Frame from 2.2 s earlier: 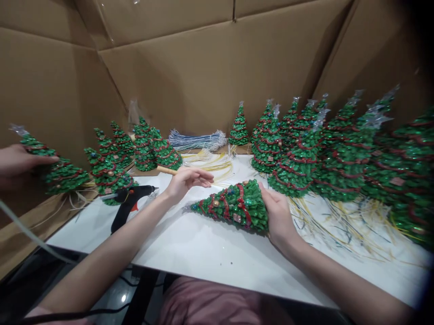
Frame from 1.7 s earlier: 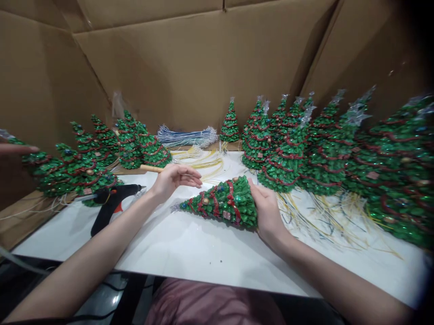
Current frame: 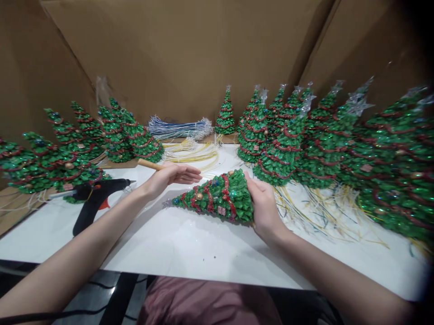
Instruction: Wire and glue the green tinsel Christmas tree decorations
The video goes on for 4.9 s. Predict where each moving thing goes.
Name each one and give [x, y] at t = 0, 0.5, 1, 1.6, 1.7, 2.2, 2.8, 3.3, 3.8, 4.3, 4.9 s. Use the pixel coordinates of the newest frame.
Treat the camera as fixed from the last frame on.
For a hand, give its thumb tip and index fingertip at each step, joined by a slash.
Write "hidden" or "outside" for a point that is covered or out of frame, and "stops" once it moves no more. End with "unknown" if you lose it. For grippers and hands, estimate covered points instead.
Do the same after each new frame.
wooden-handled pick tool: [157, 167] [153, 167] [159, 181] [170, 225] [172, 228] [168, 224] [172, 220] [167, 190] [167, 192] [169, 191] [162, 210]
left hand: [189, 167]/[201, 173] [184, 163]/[197, 171] [201, 179]/[197, 176] [203, 205]/[204, 213] [203, 205]/[204, 214] [206, 207]/[204, 215] [208, 204]/[204, 214] [207, 197]/[198, 200] [209, 197]/[194, 198] [209, 199]/[197, 200] [207, 198]/[198, 208]
right hand: [242, 172]/[240, 193] [242, 172]/[241, 193] [243, 171]/[240, 193] [242, 172]/[234, 188] [242, 172]/[233, 188] [242, 172]/[234, 190] [243, 172]/[235, 191] [244, 174]/[241, 196] stops

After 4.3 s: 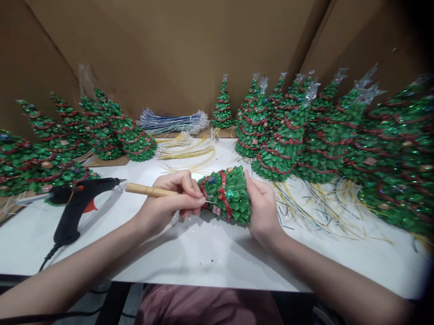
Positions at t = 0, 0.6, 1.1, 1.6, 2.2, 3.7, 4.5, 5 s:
wooden-handled pick tool: [158, 192] [150, 214] [156, 216] [162, 179] [165, 178] [167, 170] stops
left hand: [204, 199]/[191, 200] [202, 198]/[191, 209] [204, 198]/[195, 212] [207, 192]/[196, 193] [206, 192]/[193, 189] [207, 194]/[196, 192] [204, 195]/[193, 190] [203, 194]/[192, 189]
right hand: [243, 171]/[238, 196] [243, 170]/[236, 195] [244, 170]/[243, 197] [246, 170]/[241, 196] [246, 170]/[244, 197] [246, 171]/[244, 198] [245, 170]/[249, 198] [244, 170]/[245, 196]

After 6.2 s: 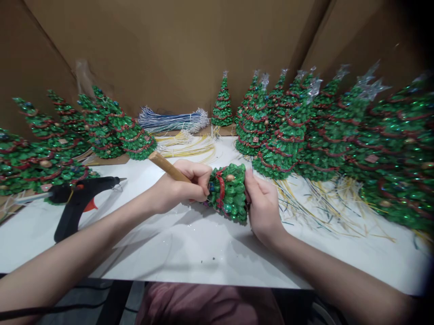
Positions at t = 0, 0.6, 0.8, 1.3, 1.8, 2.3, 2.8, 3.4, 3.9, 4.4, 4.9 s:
green Christmas tree decoration with red garland: [224, 190] [224, 189] [219, 187] [217, 189] [220, 189] [221, 197] [218, 199] [222, 199] stops
wooden-handled pick tool: [173, 172] [171, 171] [148, 172] [171, 204] [175, 198] [171, 199] [157, 181] [146, 190] [153, 204] [152, 202] [149, 227]
left hand: [209, 196]/[199, 197] [209, 196]/[198, 195] [200, 181]/[191, 177] [201, 213]/[207, 171] [205, 208]/[207, 175] [202, 216]/[206, 185] [188, 170]/[199, 174] [204, 189]/[202, 190] [202, 198]/[200, 204] [204, 197]/[199, 205] [204, 201]/[197, 214]
right hand: [247, 168]/[251, 195] [246, 169]/[243, 193] [246, 166]/[248, 192] [247, 164]/[251, 192] [247, 162]/[243, 183] [240, 163]/[236, 182] [241, 165]/[237, 183] [245, 165]/[240, 185] [243, 166]/[240, 187] [244, 165]/[245, 190] [249, 163]/[251, 196]

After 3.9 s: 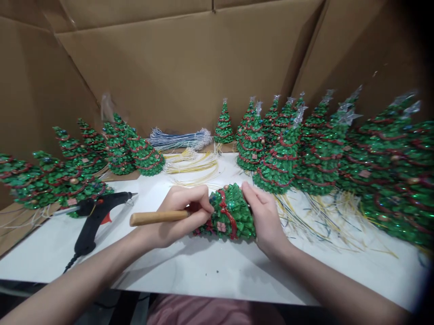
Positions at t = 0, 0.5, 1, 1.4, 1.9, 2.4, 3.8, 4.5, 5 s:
wooden-handled pick tool: [165, 217] [164, 215] [161, 237] [161, 214] [162, 219] [163, 208] [162, 206] [167, 196] [165, 193]
left hand: [207, 212]/[204, 217] [208, 210]/[203, 218] [208, 214]/[202, 226] [210, 209]/[198, 218] [211, 209]/[197, 219] [209, 207]/[197, 212] [208, 207]/[200, 216] [210, 210]/[200, 212] [209, 211]/[197, 212]
right hand: [241, 183]/[240, 202] [243, 182]/[245, 205] [246, 181]/[251, 210] stops

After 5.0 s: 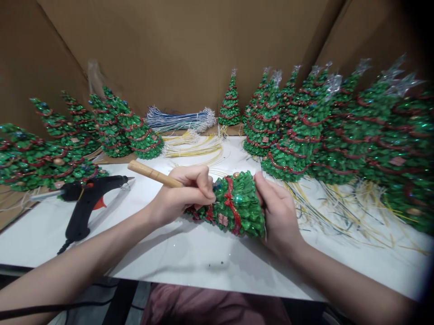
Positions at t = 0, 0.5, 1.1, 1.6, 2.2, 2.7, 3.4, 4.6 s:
wooden-handled pick tool: [161, 178] [157, 182] [158, 192] [158, 193] [154, 193] [156, 193] [158, 184] [156, 196]
left hand: [215, 199]/[201, 201] [213, 196]/[202, 200] [216, 197]/[205, 205] [217, 197]/[203, 203] [214, 196]/[202, 203] [216, 198]/[205, 207] [214, 203]/[200, 205] [216, 203]/[204, 212]
right hand: [255, 171]/[262, 202] [255, 171]/[261, 200] [254, 172]/[258, 200] [257, 173]/[252, 196] [254, 172]/[260, 201] [257, 173]/[254, 198] [256, 175]/[259, 204] [254, 176]/[256, 203]

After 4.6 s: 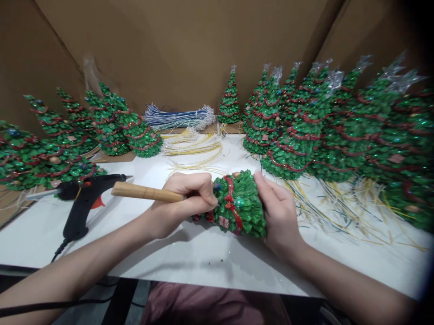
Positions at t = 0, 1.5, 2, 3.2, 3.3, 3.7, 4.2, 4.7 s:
wooden-handled pick tool: [155, 194] [148, 203] [149, 211] [153, 189] [153, 189] [148, 198] [150, 200] [150, 201]

